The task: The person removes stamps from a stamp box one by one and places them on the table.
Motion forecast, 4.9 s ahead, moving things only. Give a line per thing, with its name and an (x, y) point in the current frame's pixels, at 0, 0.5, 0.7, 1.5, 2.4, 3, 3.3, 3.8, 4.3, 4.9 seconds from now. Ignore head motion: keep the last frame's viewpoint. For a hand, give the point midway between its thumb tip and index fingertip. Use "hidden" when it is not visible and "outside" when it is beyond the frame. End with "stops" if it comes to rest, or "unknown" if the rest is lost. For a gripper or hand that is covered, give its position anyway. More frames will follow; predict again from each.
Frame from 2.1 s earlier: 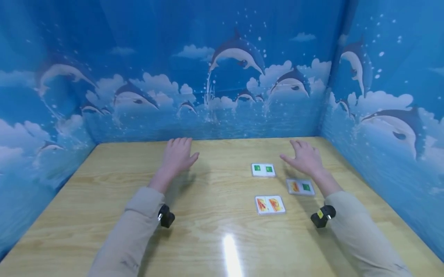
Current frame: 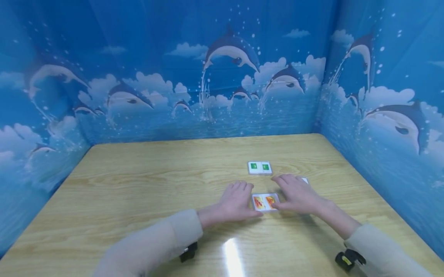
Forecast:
right hand: (272, 192) (269, 199) (269, 200) (268, 202) (267, 204) (268, 204) (268, 204) (273, 200) (276, 205) (278, 221)

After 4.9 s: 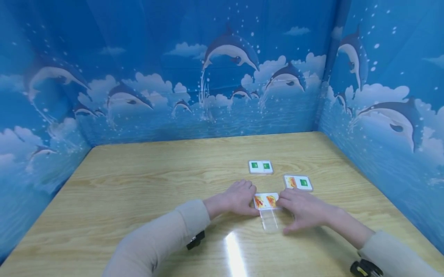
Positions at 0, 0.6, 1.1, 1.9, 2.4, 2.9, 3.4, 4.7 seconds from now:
right hand: (279, 220) (279, 226) (278, 227) (278, 202) (274, 197) (271, 200) (272, 199) (275, 195)

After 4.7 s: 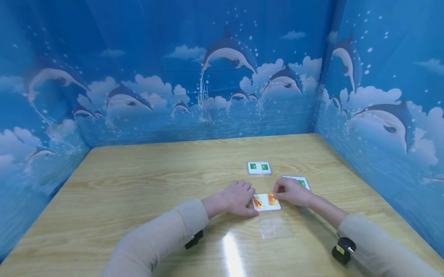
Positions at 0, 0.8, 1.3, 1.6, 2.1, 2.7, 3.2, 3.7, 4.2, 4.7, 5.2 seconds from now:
orange and yellow stamp: (273, 199) (272, 187) (266, 186) stops
right hand: (274, 196) (276, 185) (270, 183) (267, 183) (267, 185) (265, 182) (261, 193) (259, 199) stops

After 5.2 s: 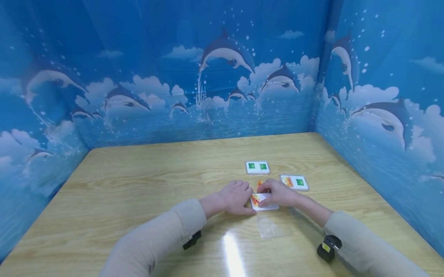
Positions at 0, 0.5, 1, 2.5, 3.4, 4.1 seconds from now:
orange and yellow stamp: (257, 201) (257, 200) (256, 200) (252, 175) (248, 179) (248, 181)
right hand: (257, 200) (258, 198) (260, 195) (258, 173) (253, 177) (254, 178)

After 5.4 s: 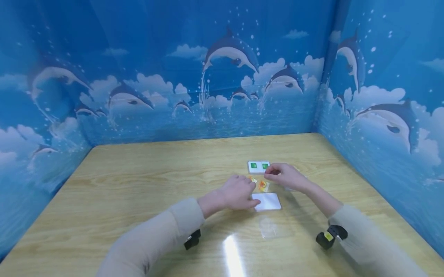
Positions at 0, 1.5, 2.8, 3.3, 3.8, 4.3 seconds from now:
left hand: (254, 200) (266, 227) (262, 213) (260, 207) (261, 202) (259, 200)
right hand: (265, 176) (278, 221) (277, 211) (272, 205) (273, 201) (270, 199)

